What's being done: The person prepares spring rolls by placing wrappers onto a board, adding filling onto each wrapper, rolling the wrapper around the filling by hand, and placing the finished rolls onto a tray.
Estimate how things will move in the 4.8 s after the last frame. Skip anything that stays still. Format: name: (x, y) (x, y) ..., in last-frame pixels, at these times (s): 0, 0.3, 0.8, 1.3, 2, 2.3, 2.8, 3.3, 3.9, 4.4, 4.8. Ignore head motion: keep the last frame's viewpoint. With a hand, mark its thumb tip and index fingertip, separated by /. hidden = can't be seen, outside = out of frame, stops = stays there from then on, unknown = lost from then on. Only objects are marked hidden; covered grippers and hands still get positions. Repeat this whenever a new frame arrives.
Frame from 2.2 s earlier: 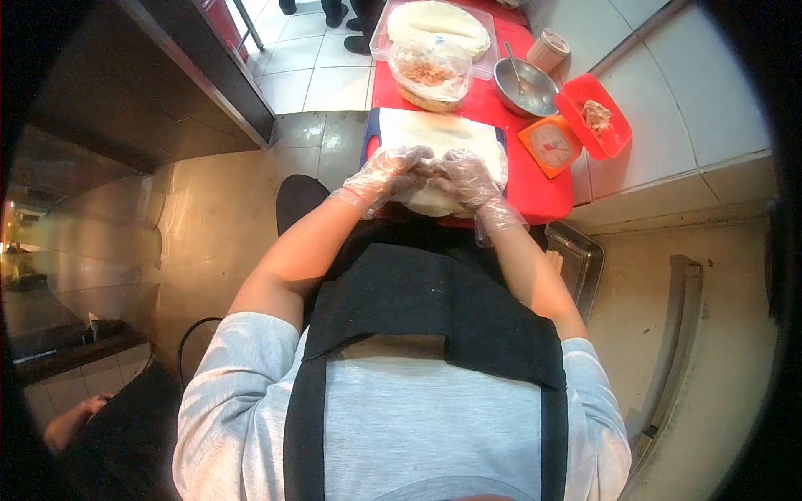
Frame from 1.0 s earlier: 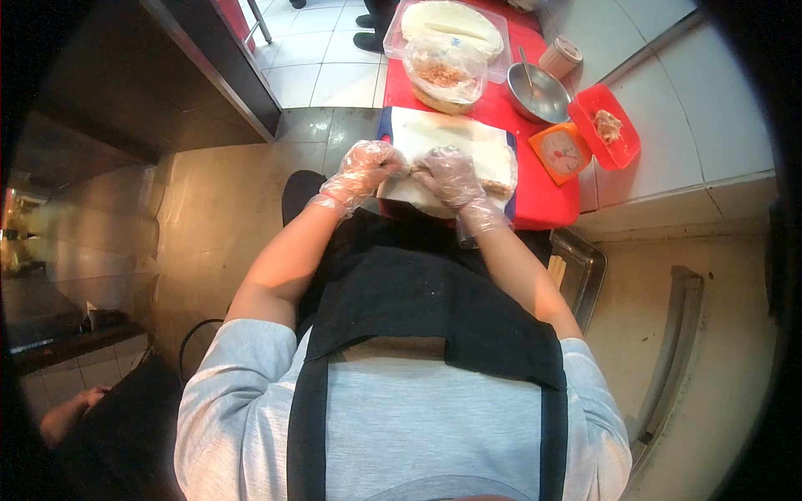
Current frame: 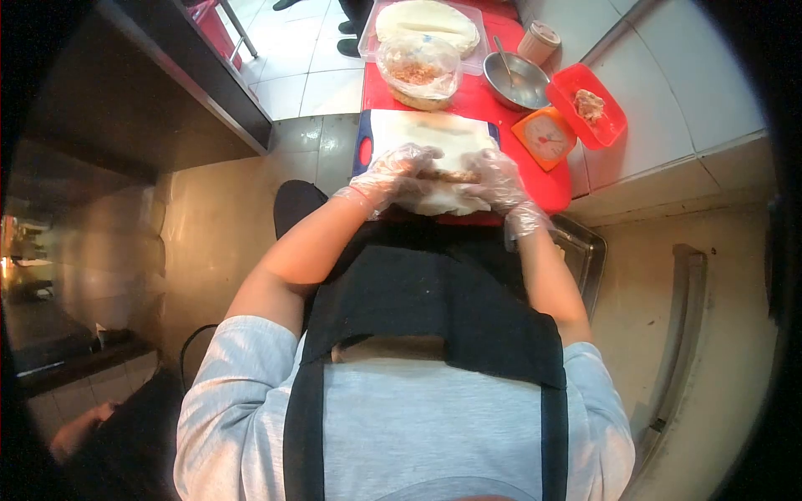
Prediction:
white spring roll wrapper with filling: (442, 172) (439, 170) (438, 168) (435, 172) (438, 140) (440, 148) (439, 155) stops
left hand: (432, 183)/(437, 161) (476, 177)/(481, 169) (474, 178)/(481, 173) (395, 183)/(395, 150) (403, 142)/(403, 140) (427, 167)/(425, 152) (433, 179)/(427, 164) (405, 137)/(416, 130) (411, 136)/(416, 132) (436, 141)/(458, 135) (437, 143)/(457, 138)
right hand: (460, 186)/(469, 164) (475, 189)/(475, 171) (493, 189)/(492, 177) (476, 215)/(473, 189) (475, 152)/(479, 146) (453, 163)/(454, 148) (448, 183)/(453, 168) (407, 184)/(411, 170) (391, 181)/(390, 170) (441, 185)/(442, 168) (420, 186)/(424, 173)

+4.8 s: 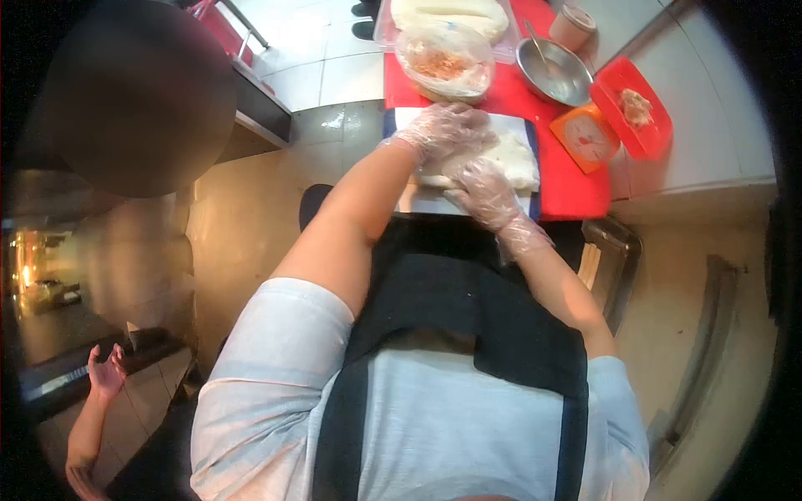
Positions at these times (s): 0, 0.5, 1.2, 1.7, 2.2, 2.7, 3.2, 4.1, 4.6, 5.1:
white spring roll wrapper with filling: (476, 160) (470, 161) (472, 164) (474, 162) (477, 162) (476, 170) (475, 171) (470, 169) (466, 182) (466, 186)
left hand: (469, 145)/(491, 139) (481, 142)/(479, 124) (472, 142)/(489, 136) (473, 143)/(489, 134) (467, 141)/(489, 134) (468, 141)/(482, 122) (484, 206)/(483, 193) (436, 195)/(437, 184) (417, 209)/(414, 196) (444, 208)/(443, 192)
right hand: (452, 195)/(457, 180) (466, 190)/(457, 162) (507, 199)/(517, 150) (508, 194)/(509, 159) (451, 194)/(454, 177) (473, 200)/(466, 176) (490, 193)/(497, 186) (505, 200)/(508, 186) (509, 210)/(514, 198) (486, 212)/(484, 193)

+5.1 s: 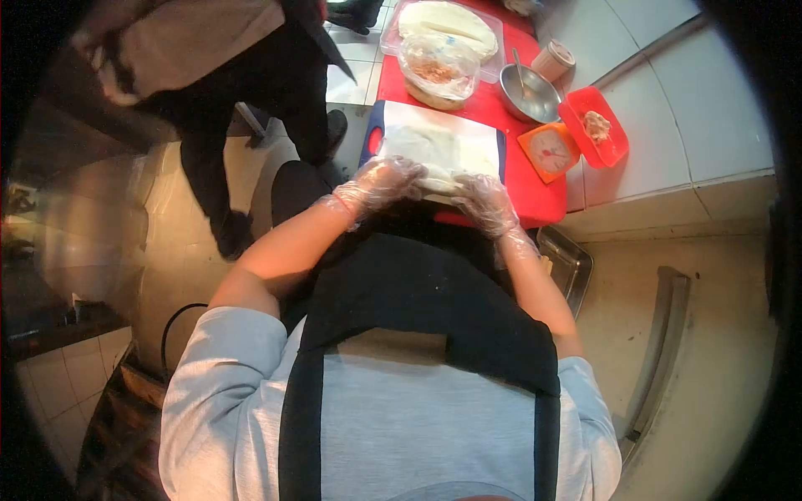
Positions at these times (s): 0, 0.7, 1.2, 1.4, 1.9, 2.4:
left hand: (417, 189)/(418, 177) (396, 169)/(400, 163) (432, 180)/(428, 172) (431, 178)/(427, 174) (432, 186)/(441, 179) (393, 180)/(398, 168)
right hand: (455, 198)/(455, 182) (457, 192)/(450, 182) (448, 186)/(442, 170) (448, 188)/(449, 172) (454, 191)/(458, 181) (478, 197)/(474, 173)

